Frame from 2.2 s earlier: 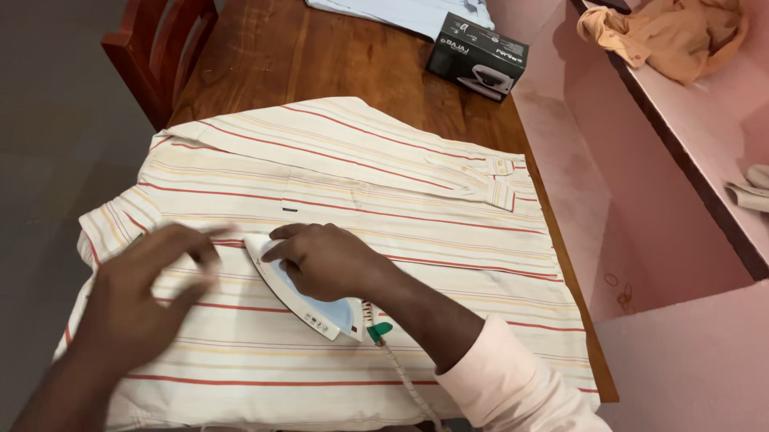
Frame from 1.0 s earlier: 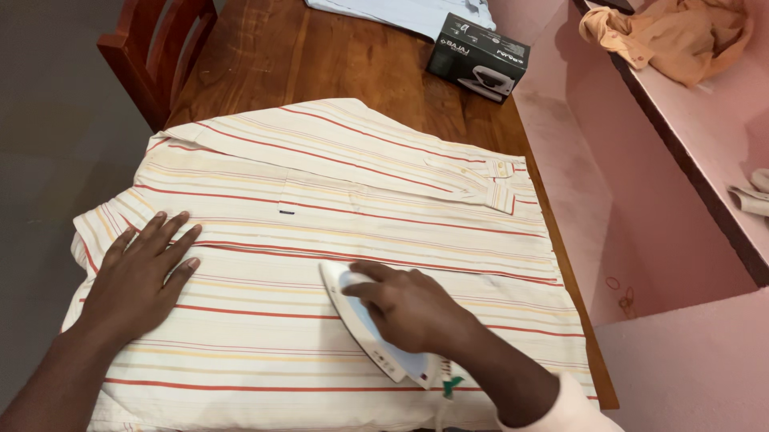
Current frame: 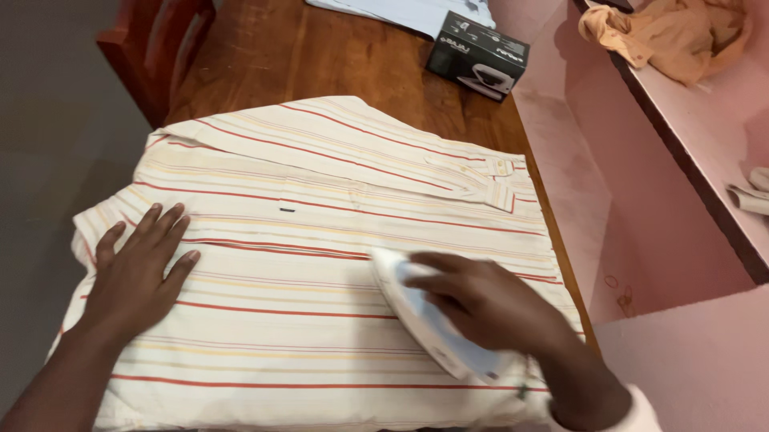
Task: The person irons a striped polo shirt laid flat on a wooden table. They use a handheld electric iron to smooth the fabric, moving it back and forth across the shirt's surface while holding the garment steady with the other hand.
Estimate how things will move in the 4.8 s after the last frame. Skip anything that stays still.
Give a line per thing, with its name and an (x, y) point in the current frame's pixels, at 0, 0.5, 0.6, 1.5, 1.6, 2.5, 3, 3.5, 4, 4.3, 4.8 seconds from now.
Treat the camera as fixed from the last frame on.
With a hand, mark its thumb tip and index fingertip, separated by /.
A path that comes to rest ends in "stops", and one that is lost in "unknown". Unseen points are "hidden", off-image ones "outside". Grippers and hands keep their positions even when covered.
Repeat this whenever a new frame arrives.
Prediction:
white and blue electric iron: (439, 318) (278, 311) (282, 310) (394, 322) (409, 325) (511, 357) (549, 365) (562, 341) (339, 252) (327, 252) (332, 269)
left hand: (192, 255)/(186, 218) (172, 250)/(171, 220) (173, 250)/(172, 219) (179, 248)/(173, 216) (179, 249)/(174, 216) (185, 251)/(176, 217) (186, 253)/(176, 218) (192, 256)/(186, 223) stops
right hand: (439, 305)/(409, 283) (259, 286)/(234, 285) (260, 288)/(238, 285) (387, 301)/(364, 285) (404, 303)/(379, 285) (509, 323)/(491, 301) (555, 340)/(541, 314) (566, 316)/(552, 289) (328, 216)/(308, 211) (312, 221)/(294, 221) (320, 243)/(301, 239)

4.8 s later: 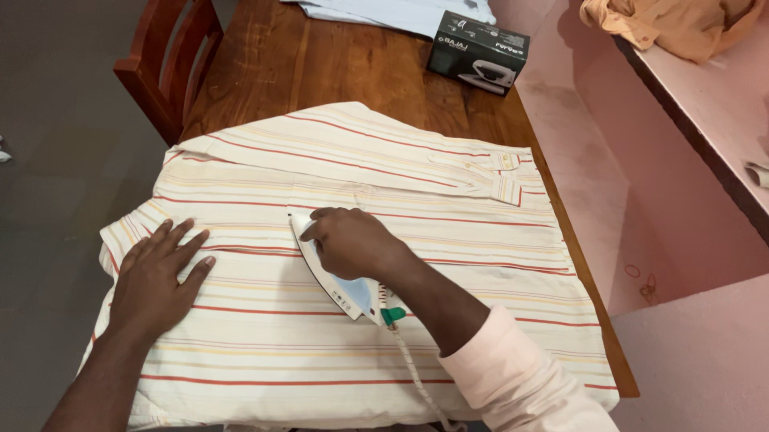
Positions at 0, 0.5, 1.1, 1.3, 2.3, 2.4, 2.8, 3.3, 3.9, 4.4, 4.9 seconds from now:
white and blue electric iron: (336, 270) (305, 316) (356, 321) (382, 324) (512, 348) (520, 352) (551, 363) (573, 343) (306, 314) (311, 312) (361, 315)
right hand: (323, 245)/(305, 242) (284, 293)/(261, 291) (346, 299)/(323, 293) (371, 301)/(350, 292) (507, 316)/(487, 297) (515, 319)/(493, 298) (547, 332)/(529, 312) (578, 317)/(556, 287) (289, 291)/(268, 283) (294, 290)/(272, 273) (350, 286)/(330, 269)

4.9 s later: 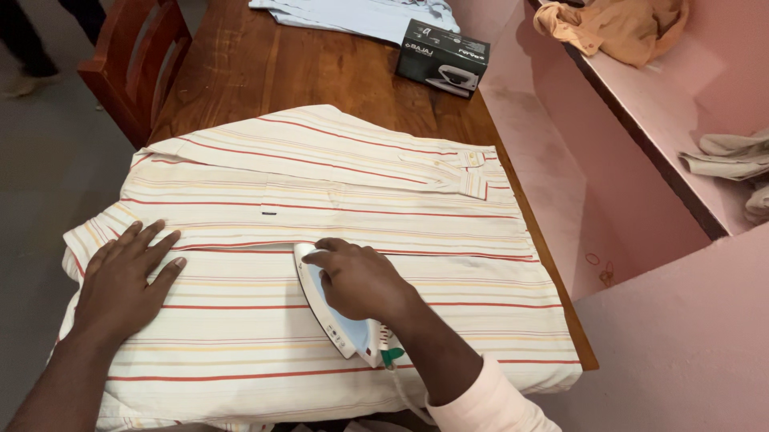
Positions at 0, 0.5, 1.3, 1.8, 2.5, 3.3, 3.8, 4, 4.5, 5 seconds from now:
white and blue electric iron: (339, 305) (391, 317) (463, 318) (504, 327) (505, 317) (309, 305) (300, 320) (294, 316) (304, 317) (328, 316)
right hand: (328, 276)/(308, 262) (384, 291)/(365, 270) (459, 288)/(439, 267) (502, 298)/(481, 276) (503, 301)/(480, 282) (295, 294)/(261, 264) (283, 315)/(260, 287) (278, 312)/(253, 286) (295, 319)/(267, 295) (321, 315)/(294, 291)

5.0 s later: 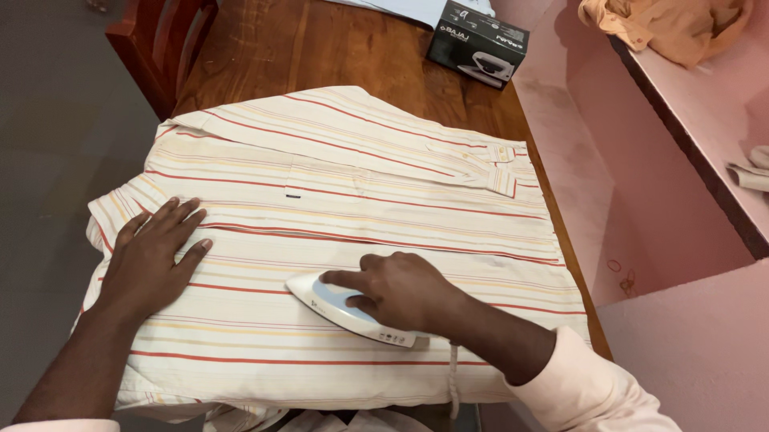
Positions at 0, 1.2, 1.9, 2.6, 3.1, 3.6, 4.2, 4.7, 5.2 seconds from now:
white and blue electric iron: (357, 308) (406, 310) (442, 311) (473, 307) (494, 315) (507, 325) (528, 330) (542, 328) (562, 315)
right hand: (350, 307)/(323, 280) (399, 303)/(375, 273) (434, 304)/(411, 273) (464, 296)/(447, 262) (487, 300)/(472, 266) (497, 308)/(487, 275) (517, 312)/(508, 279) (532, 311)/(527, 278) (548, 297)/(547, 262)

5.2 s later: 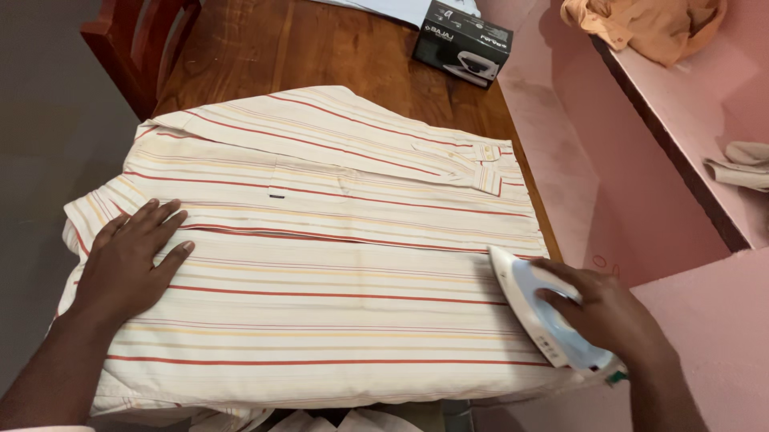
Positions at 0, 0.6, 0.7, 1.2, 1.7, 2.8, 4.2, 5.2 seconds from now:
white and blue electric iron: (547, 312) (286, 316) (271, 316) (269, 296) (300, 307) (405, 303) (504, 334) (523, 324)
left hand: (188, 247)/(183, 213) (180, 245)/(182, 215) (178, 244)/(181, 216) (179, 244)/(182, 215) (180, 245)/(182, 214) (208, 244)/(206, 216) (195, 246)/(194, 216) (193, 247)/(192, 216)
right hand: (533, 294)/(531, 260) (274, 317)/(241, 293) (257, 318)/(224, 296) (252, 291)/(223, 265) (288, 308)/(260, 282) (394, 295)/(371, 262) (497, 316)/(488, 282) (510, 309)/(500, 269)

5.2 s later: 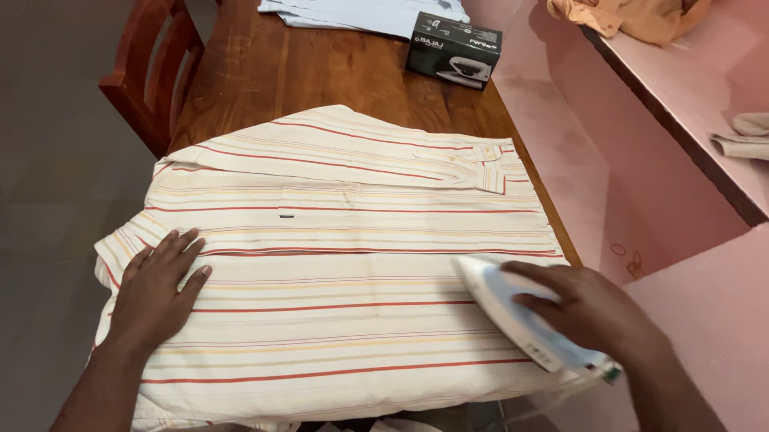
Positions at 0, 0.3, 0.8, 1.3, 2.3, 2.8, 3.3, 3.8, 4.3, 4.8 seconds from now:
white and blue electric iron: (526, 316) (374, 325) (293, 325) (294, 326) (367, 297) (419, 294) (497, 295) (413, 256) (397, 250) (440, 284)
left hand: (205, 270)/(202, 241) (200, 268)/(200, 240) (198, 267)/(197, 240) (192, 287)/(186, 257) (228, 344)/(203, 291) (233, 338)/(212, 290) (289, 261)/(286, 222) (300, 266)/(286, 212) stops
right hand: (512, 302)/(499, 264) (368, 319)/(337, 294) (277, 328)/(249, 307) (277, 328)/(248, 303) (351, 286)/(327, 260) (408, 282)/(388, 256) (485, 282)/(470, 251) (402, 242)/(383, 215) (384, 235)/(371, 210) (428, 269)/(415, 243)

